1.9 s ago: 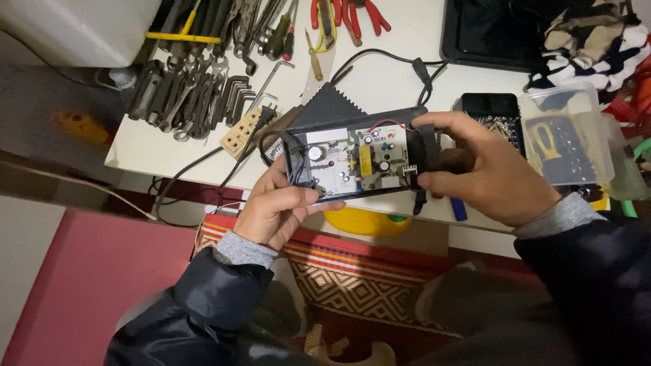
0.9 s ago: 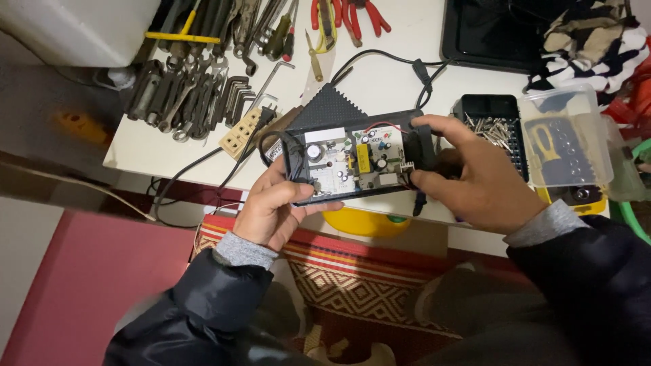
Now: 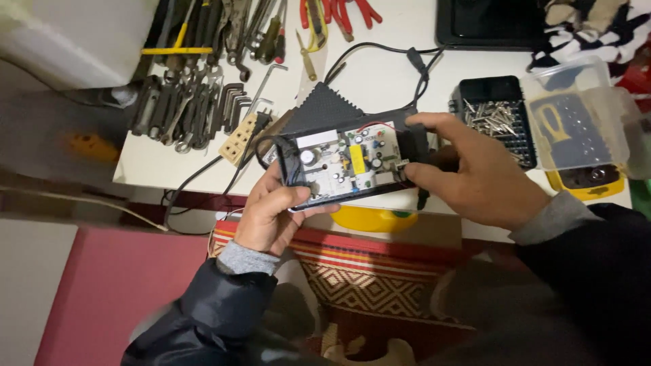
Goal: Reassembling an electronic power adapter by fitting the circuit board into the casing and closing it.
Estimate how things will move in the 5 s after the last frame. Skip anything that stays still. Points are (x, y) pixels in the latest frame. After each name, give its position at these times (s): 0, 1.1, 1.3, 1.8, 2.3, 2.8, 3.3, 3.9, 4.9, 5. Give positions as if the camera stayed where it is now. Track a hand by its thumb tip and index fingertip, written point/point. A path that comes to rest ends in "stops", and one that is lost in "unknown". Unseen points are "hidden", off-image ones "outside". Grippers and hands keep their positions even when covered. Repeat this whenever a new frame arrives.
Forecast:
left hand: (307, 192)/(307, 144) (309, 197)/(278, 157) (302, 192)/(303, 149) (320, 209)/(314, 153) (317, 200)/(294, 152) (318, 205)/(308, 157) (321, 210)/(289, 152) (313, 200)/(303, 153) (310, 186)/(284, 157) (314, 190)/(309, 163)
right hand: (409, 173)/(403, 124) (410, 169)/(405, 126) (416, 162)/(405, 123) (423, 164)/(410, 122) (415, 169)/(406, 122) (420, 171)/(410, 120) (424, 170)/(410, 122) (409, 171)/(400, 122) stops

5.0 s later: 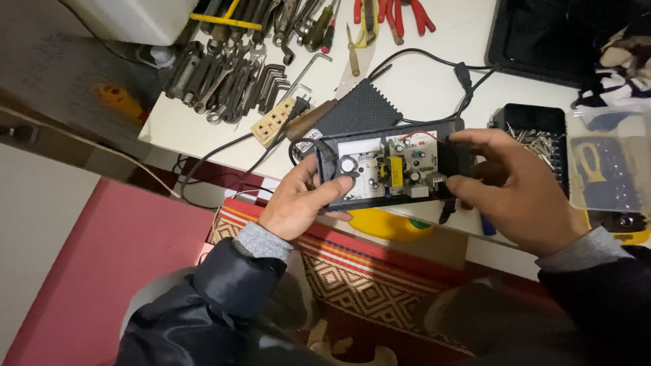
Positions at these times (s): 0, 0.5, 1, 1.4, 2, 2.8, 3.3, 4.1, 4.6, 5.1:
black adapter base with circuit board and attached cords: (393, 166) (389, 171) (387, 172) (384, 172) (386, 178) (393, 191) (389, 187) (389, 179) (390, 179) (394, 182)
left hand: (349, 183)/(344, 156) (351, 187)/(341, 179) (350, 183)/(314, 168) (345, 185)/(316, 174) (344, 191)/(321, 180) (370, 219)/(365, 222) (370, 208)/(364, 214) (373, 202)/(374, 212) (374, 202)/(369, 214) (377, 207)/(369, 218)
right hand: (452, 183)/(449, 141) (446, 184)/(447, 141) (440, 179)/(434, 146) (440, 176)/(434, 145) (442, 180)/(433, 150) (428, 176)/(415, 153) (434, 161)/(418, 136) (460, 139)/(453, 141) (451, 140)/(448, 145) (452, 137)/(457, 152)

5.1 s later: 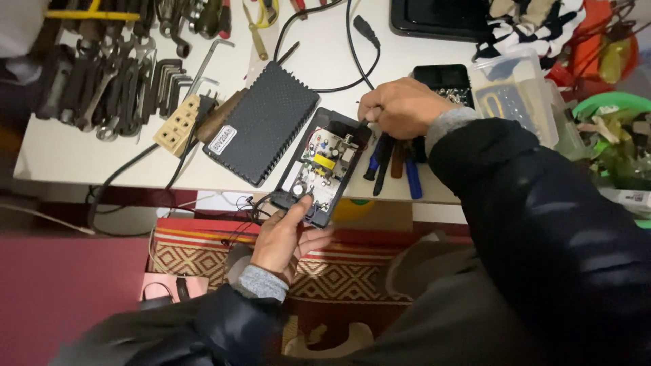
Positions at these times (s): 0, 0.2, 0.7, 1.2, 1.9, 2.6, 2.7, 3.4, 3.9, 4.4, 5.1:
black adapter base with circuit board and attached cords: (321, 167) (329, 165) (335, 166) (334, 167) (330, 169) (328, 161) (326, 159) (330, 158) (331, 156) (327, 157) (313, 165)
left hand: (308, 196)/(306, 208) (309, 196)/(307, 209) (310, 196)/(309, 213) (313, 203)/(311, 204) (309, 203)/(313, 207) (309, 193)/(312, 208) (312, 190)/(315, 208) (321, 196)/(341, 211) (320, 194)/(331, 210) (319, 191)/(321, 208) (275, 173)/(238, 152)
right hand: (369, 109)/(376, 123) (365, 110)/(370, 122) (360, 117)/(364, 128) (374, 119)/(366, 128) (379, 122)/(371, 127) (364, 113)/(361, 120) (360, 107)/(363, 112) (339, 111)/(358, 106) (339, 107)/(362, 98) (340, 106)/(357, 94) (346, 69)/(357, 48)

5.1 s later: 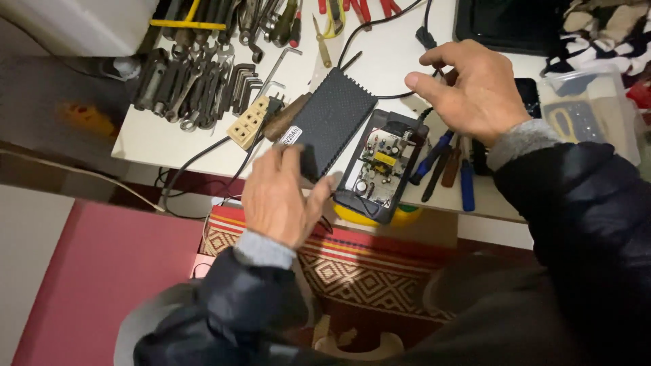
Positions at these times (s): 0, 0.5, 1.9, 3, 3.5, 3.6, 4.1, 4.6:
black ribbed adapter cover with white label: (328, 122) (328, 121) (309, 107) (366, 119) (394, 133) (395, 134) (396, 134) (394, 141)
left hand: (335, 171)/(301, 150) (331, 174)/(305, 136) (313, 150)/(275, 126) (362, 170)/(328, 141) (394, 186)/(359, 152) (397, 188)/(359, 155) (400, 186)/(365, 154) (400, 159)/(344, 131)
right hand: (412, 78)/(423, 59) (444, 85)/(453, 64) (365, 243)/(383, 229) (380, 250)/(373, 241) (387, 275)/(376, 259) (388, 269)/(386, 260) (387, 271)/(381, 259) (399, 216)/(410, 220)

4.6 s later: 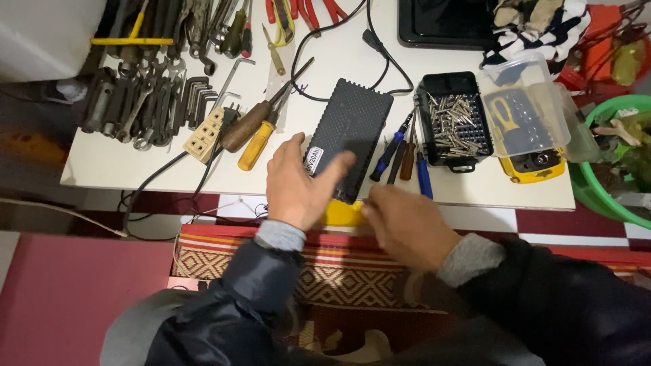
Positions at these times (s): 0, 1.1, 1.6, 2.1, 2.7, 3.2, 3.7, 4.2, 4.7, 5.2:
black ribbed adapter cover with white label: (349, 139) (353, 136) (356, 137) (359, 138) (350, 139) (349, 141) (349, 146) (350, 149) (354, 152) (357, 154)
left hand: (355, 156)/(302, 134) (342, 150)/(308, 134) (340, 152)/(313, 140) (341, 150)/(312, 139) (336, 149)/(311, 143) (336, 139)/(319, 150) (332, 139)/(310, 145) (337, 131)/(315, 141) (348, 134)/(331, 155) (339, 147)/(336, 165)
right hand: (363, 211)/(375, 214) (355, 170)/(379, 152) (359, 184)/(388, 155) (366, 192)/(373, 161) (353, 185)/(379, 153) (353, 180)/(381, 152) (356, 175)/(379, 155) (363, 171)/(383, 154) (365, 158)/(384, 146) (357, 158)/(377, 143)

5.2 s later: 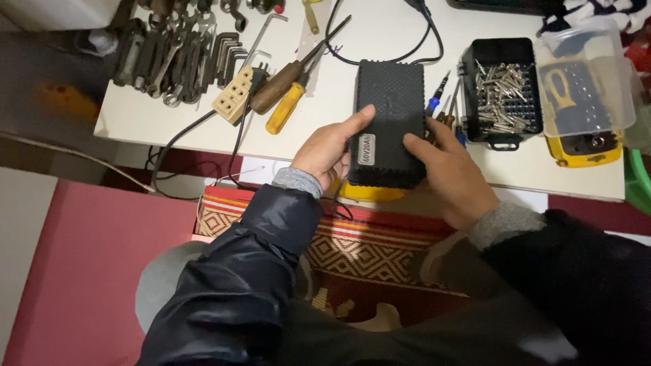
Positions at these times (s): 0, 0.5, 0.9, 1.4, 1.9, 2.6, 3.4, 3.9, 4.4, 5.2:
black adapter base with circuit board and attached cords: (389, 181) (352, 156) (351, 142) (343, 133) (340, 137) (359, 132) stops
black ribbed adapter cover with white label: (389, 122) (381, 123) (377, 127) (356, 129) (355, 127) (406, 96) (484, 166) (513, 144) (533, 108) (531, 110)
left hand: (370, 114)/(364, 134) (361, 122)/(360, 143) (344, 170)/(345, 164) (326, 168)/(325, 166) (328, 181)/(320, 166) (319, 172)/(320, 166) (327, 193)/(334, 187) (326, 193)/(353, 195) (338, 194)/(366, 190) (344, 195)/(358, 183)
right hand: (391, 124)/(412, 112) (393, 120)/(413, 115) (391, 137)/(402, 130) (361, 166)/(379, 138) (412, 172)/(313, 150) (443, 162)/(349, 102) (486, 221)/(429, 147) (503, 215)/(456, 114) (522, 165)/(488, 75) (509, 168)/(487, 81)

